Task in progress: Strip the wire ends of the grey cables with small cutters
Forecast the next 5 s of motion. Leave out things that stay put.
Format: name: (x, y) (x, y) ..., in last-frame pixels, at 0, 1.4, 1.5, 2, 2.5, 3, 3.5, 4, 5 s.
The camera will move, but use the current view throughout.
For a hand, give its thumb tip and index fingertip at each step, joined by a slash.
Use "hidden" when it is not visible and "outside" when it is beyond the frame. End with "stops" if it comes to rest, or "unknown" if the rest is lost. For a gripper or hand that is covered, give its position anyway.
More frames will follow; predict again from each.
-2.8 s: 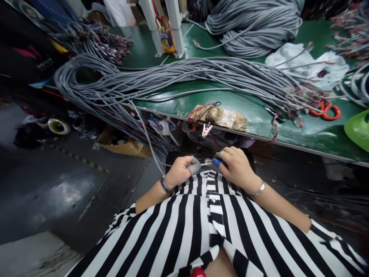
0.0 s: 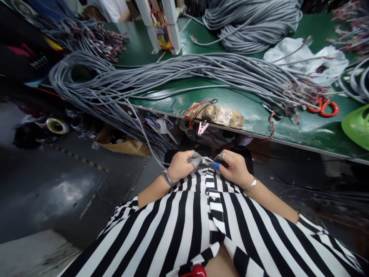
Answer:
right hand: (216, 162)/(219, 164) (216, 161)/(218, 163) (216, 160)/(219, 163) (220, 156)/(221, 158) (220, 159)/(222, 162) (224, 156)/(227, 159) (218, 162)/(221, 165) (215, 168)/(218, 171) (228, 157)/(230, 160)

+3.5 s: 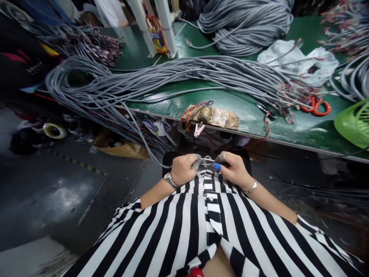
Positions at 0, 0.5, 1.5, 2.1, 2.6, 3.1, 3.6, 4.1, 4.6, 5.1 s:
left hand: (198, 162)/(200, 160) (196, 159)/(198, 159) (202, 163)/(201, 161) (204, 164)/(202, 163) (204, 166)/(203, 164) (202, 166)/(204, 161) (201, 165)/(203, 162) (202, 168)/(207, 162) (200, 166)/(205, 163) (201, 169)/(208, 162)
right hand: (214, 163)/(218, 166) (212, 169)/(215, 172) (225, 158)/(227, 161) (225, 157)/(231, 159) (221, 159)/(227, 162) (222, 160)/(227, 163) (219, 160)/(223, 161) (219, 161)/(219, 161) (217, 163)/(219, 164) (219, 159)/(219, 160)

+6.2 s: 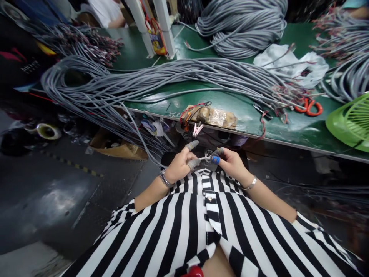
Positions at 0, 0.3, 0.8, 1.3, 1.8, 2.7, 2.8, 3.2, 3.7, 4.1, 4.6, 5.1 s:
left hand: (198, 161)/(198, 144) (201, 166)/(200, 167) (199, 163)/(196, 167) (199, 164)/(197, 168) (196, 162)/(195, 165) (197, 162)/(197, 164) (199, 164)/(198, 166) (200, 166)/(200, 165) (201, 167)/(201, 167) (203, 168)/(202, 169) (206, 161)/(206, 162) (203, 158)/(203, 161)

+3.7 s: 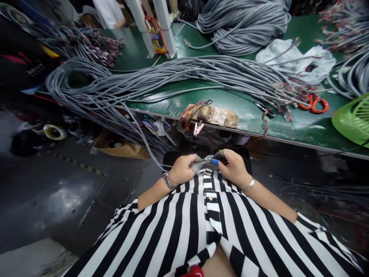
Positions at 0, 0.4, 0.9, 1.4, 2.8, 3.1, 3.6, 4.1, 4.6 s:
left hand: (202, 166)/(202, 166) (204, 167)/(203, 168) (206, 160)/(207, 161) (204, 157)/(204, 160) (195, 145)/(194, 154) (205, 155)/(200, 162) (198, 154)/(199, 149) (198, 160)/(200, 158) (198, 162)/(201, 160)
right hand: (215, 159)/(217, 159) (214, 154)/(216, 156) (217, 154)/(219, 155) (215, 160)/(219, 162) (214, 161)/(218, 161) (212, 155)/(213, 157) (221, 149)/(223, 154) (225, 150)/(232, 156) (217, 155)/(226, 159)

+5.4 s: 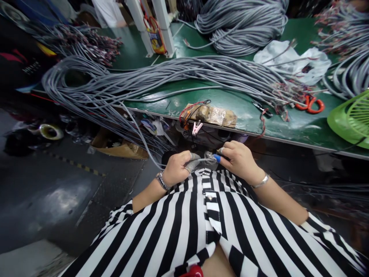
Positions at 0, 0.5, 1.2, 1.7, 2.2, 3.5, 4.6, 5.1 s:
left hand: (197, 163)/(199, 160) (200, 161)/(201, 160) (203, 159)/(206, 157) (207, 163)/(209, 162) (217, 157)/(215, 156) (196, 139)/(199, 143) (202, 158)/(205, 157) (203, 161)/(206, 161)
right hand: (216, 156)/(223, 159) (211, 156)/(216, 163) (217, 156)/(222, 162) (216, 149)/(218, 155) (221, 149)/(219, 150) (221, 153)/(219, 153) (226, 151)/(225, 149) (219, 154)/(225, 155)

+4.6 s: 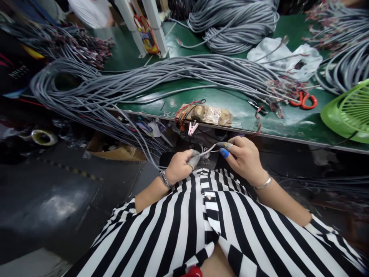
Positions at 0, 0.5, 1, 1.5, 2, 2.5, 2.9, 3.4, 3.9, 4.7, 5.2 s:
single grey cable: (139, 142) (142, 143) (144, 143) (144, 144) (142, 144) (141, 145) (142, 145) (142, 143) (142, 140) (147, 142) (148, 142)
left hand: (199, 159)/(202, 158) (200, 162)/(203, 162) (203, 163)/(206, 163) (201, 161)/(203, 161) (198, 151)/(197, 155) (204, 157)/(200, 159) (205, 156)/(200, 159) (206, 156)/(203, 153) (205, 151)/(206, 151) (186, 136)/(193, 145) (210, 162)/(209, 149)
right hand: (222, 151)/(221, 149) (216, 154)/(222, 155) (211, 156)/(214, 159) (222, 145)/(219, 156) (211, 158)/(213, 145) (207, 152)/(209, 139) (204, 153)/(208, 141) (210, 150)/(210, 142) (211, 151)/(211, 144) (207, 163)/(206, 160) (217, 147)/(218, 142)

